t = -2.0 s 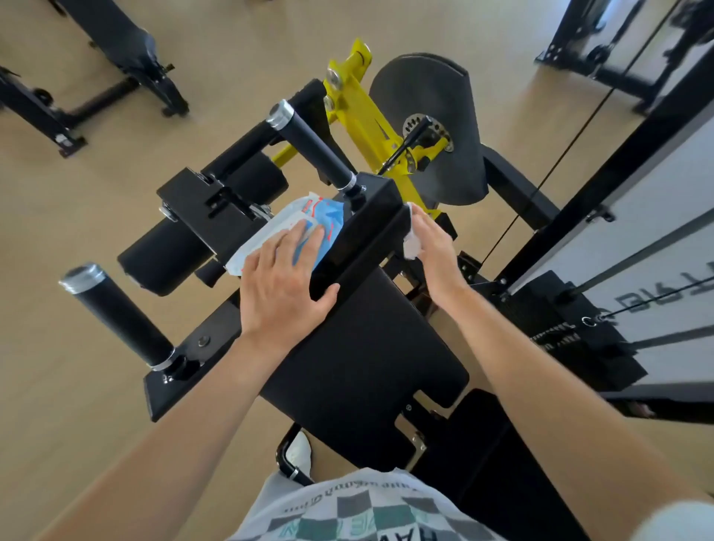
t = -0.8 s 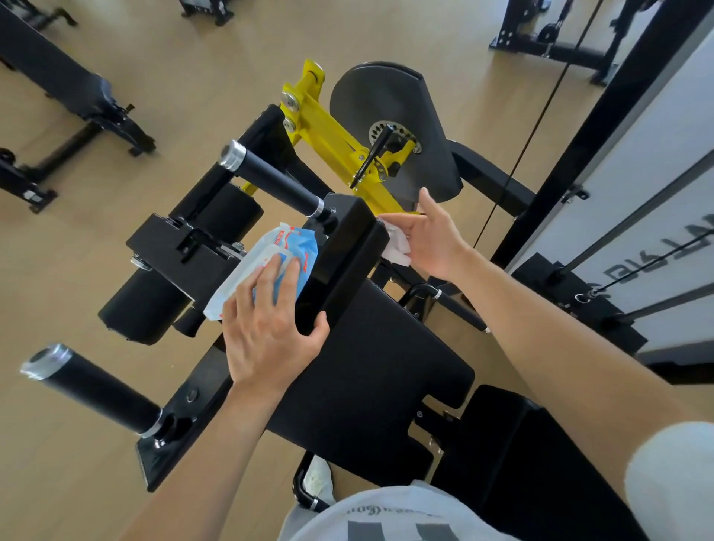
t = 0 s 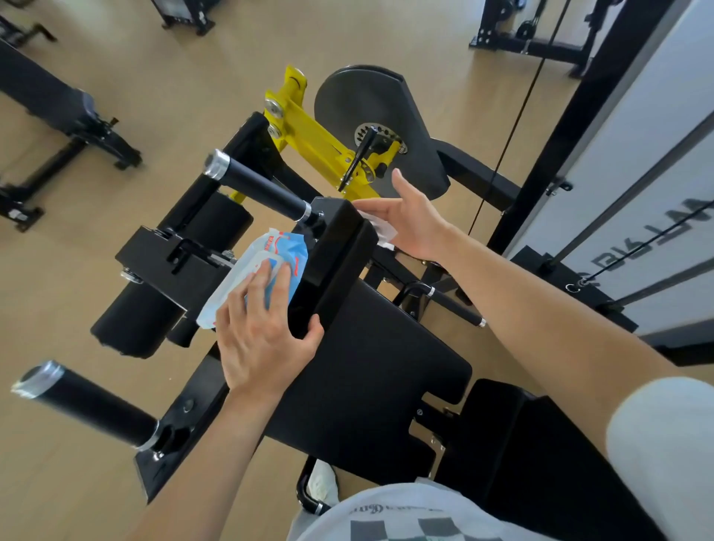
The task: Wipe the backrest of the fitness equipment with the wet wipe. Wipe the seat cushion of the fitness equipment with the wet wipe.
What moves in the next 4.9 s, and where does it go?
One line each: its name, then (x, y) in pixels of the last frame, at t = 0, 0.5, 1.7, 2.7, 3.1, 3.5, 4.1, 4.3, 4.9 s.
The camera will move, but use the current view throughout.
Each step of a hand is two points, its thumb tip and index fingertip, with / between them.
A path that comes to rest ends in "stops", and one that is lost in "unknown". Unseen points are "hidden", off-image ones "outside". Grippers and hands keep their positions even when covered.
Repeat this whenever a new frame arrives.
white wet wipe: (380, 228) (378, 261) (322, 361) (378, 540) outside outside outside outside outside
left hand: (309, 314)/(275, 268) (311, 313)/(276, 268) (251, 405)/(232, 369) (381, 540)/(384, 524) outside outside outside outside outside
right hand: (394, 177)/(355, 211) (399, 216)/(364, 235) (318, 337)/(305, 343) (427, 538)/(407, 514) outside outside outside outside outside

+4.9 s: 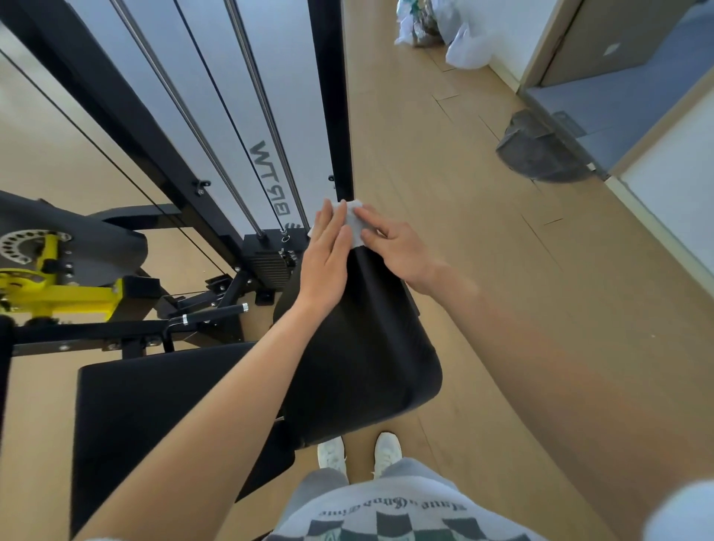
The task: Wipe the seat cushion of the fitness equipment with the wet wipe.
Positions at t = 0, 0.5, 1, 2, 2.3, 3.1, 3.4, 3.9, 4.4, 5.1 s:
white wet wipe: (353, 223) (378, 286) (408, 366) (366, 422) (353, 433) (319, 441) (322, 439) (309, 450) stops
left hand: (346, 228)/(339, 204) (382, 307)/(375, 268) (412, 409)/(395, 361) (349, 423)/(346, 415) (334, 429)/(328, 428) (308, 451)/(304, 445) (316, 446)/(305, 441) (299, 451)/(295, 450) (291, 453)/(291, 447) (296, 456)/(293, 449)
right hand: (365, 235)/(357, 210) (403, 310)/(394, 274) (439, 396)/(434, 357) (388, 423)/(391, 411) (373, 429)/(366, 423) (331, 446)/(334, 430) (330, 445)/(335, 432) (319, 453)/(320, 448) (312, 448)/(313, 443) (311, 447)/(313, 441)

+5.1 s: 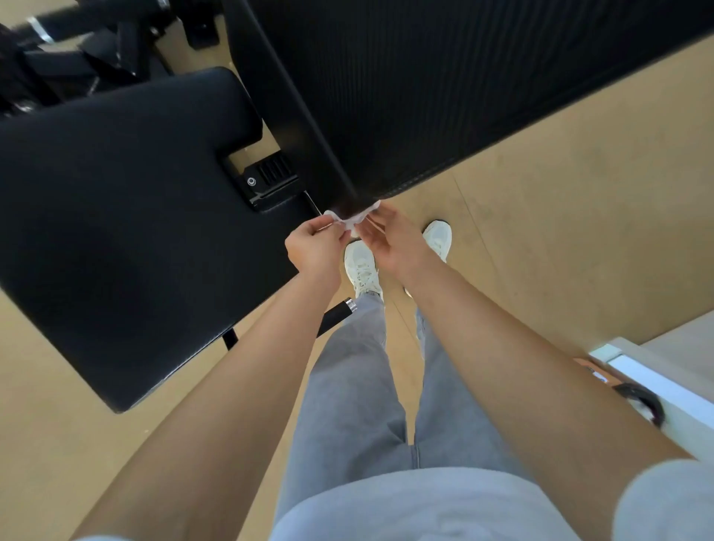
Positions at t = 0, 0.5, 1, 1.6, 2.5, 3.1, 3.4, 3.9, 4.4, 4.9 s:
white wet wipe: (353, 219) (388, 201) (500, 135) outside hidden hidden hidden hidden outside outside
left hand: (342, 231)/(334, 223) (378, 216)/(371, 206) (492, 174)/(486, 120) unknown
right hand: (360, 216)/(359, 209) (410, 198)/(413, 182) (528, 155)/(554, 114) unknown

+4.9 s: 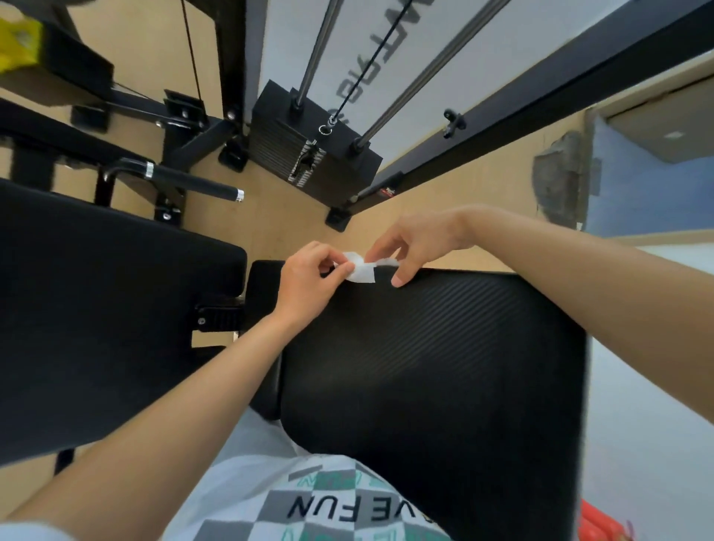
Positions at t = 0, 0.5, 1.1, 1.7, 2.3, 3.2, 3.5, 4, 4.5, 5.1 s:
white wet wipe: (361, 269) (331, 265) (295, 263) (265, 259) (260, 259) (312, 261) (346, 260) (429, 270) (545, 297) (570, 426)
left hand: (350, 265)/(344, 266) (325, 269)/(323, 264) (283, 264)/(283, 265) (254, 266)/(260, 261) (252, 263)/(257, 258) (302, 267)/(303, 267) (333, 267)/(336, 265) (416, 277)/(419, 268) (530, 315)/(535, 307) (563, 462)/(559, 447)
right hand: (395, 281)/(367, 260) (347, 275)/(326, 264) (308, 257)/(298, 261) (270, 261)/(265, 255) (274, 254)/(264, 255) (337, 253)/(323, 256) (374, 253)/(357, 257) (464, 261)/(450, 267) (593, 291)/(580, 292) (584, 451)/(583, 454)

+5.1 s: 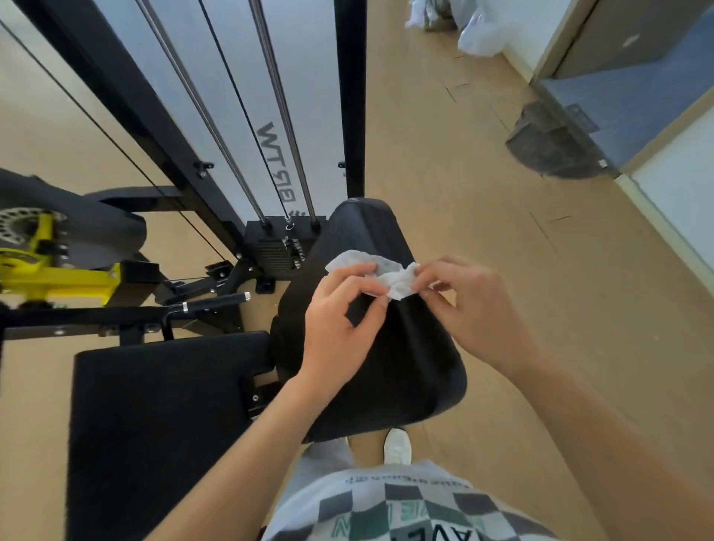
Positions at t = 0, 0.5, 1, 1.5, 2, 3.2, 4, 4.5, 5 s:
white wet wipe: (379, 273) (392, 316) (362, 350) (266, 374) (263, 325) (351, 283) (362, 292) (361, 313) (351, 237)
left hand: (382, 298)/(382, 292) (380, 306)/(378, 297) (313, 327)/(309, 332) (249, 381)/(245, 332) (258, 317)/(250, 321) (360, 302)/(356, 262) (376, 318)/(374, 272) (380, 339)/(379, 294) (374, 260)/(371, 217)
right hand: (427, 291)/(415, 290) (415, 303)/(414, 298) (416, 324)/(416, 329) (297, 364)/(287, 344) (371, 360)/(380, 336) (403, 381)/(445, 351) (404, 383)/(456, 348) (405, 404)/(458, 368) (406, 402)/(457, 368)

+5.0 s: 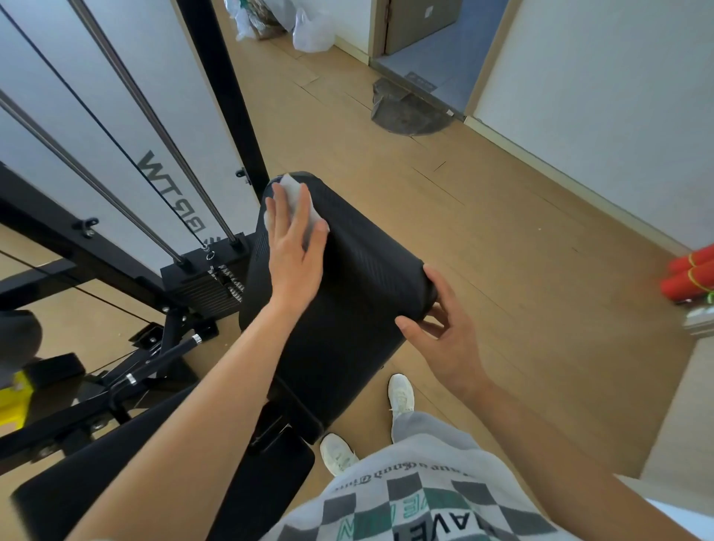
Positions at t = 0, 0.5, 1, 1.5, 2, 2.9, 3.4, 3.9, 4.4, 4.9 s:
white wet wipe: (292, 207) (364, 327) (297, 261) (320, 316) (337, 345) (361, 369) (308, 320) (323, 347) (299, 287) (308, 351)
left hand: (321, 219)/(302, 184) (387, 347)/(376, 307) (318, 270)/(294, 240) (343, 320)/(312, 289) (353, 354)/(327, 321) (373, 369)/(339, 346) (319, 317)/(289, 299) (339, 347)/(307, 320) (317, 297)/(290, 266) (325, 354)/(297, 325)
right hand: (399, 319)/(425, 268) (398, 318)/(426, 268) (398, 319)/(428, 269) (396, 321)/(430, 272) (384, 348)/(433, 295) (383, 352)/(430, 297) (381, 353)/(424, 303) (372, 356)/(397, 329) stops

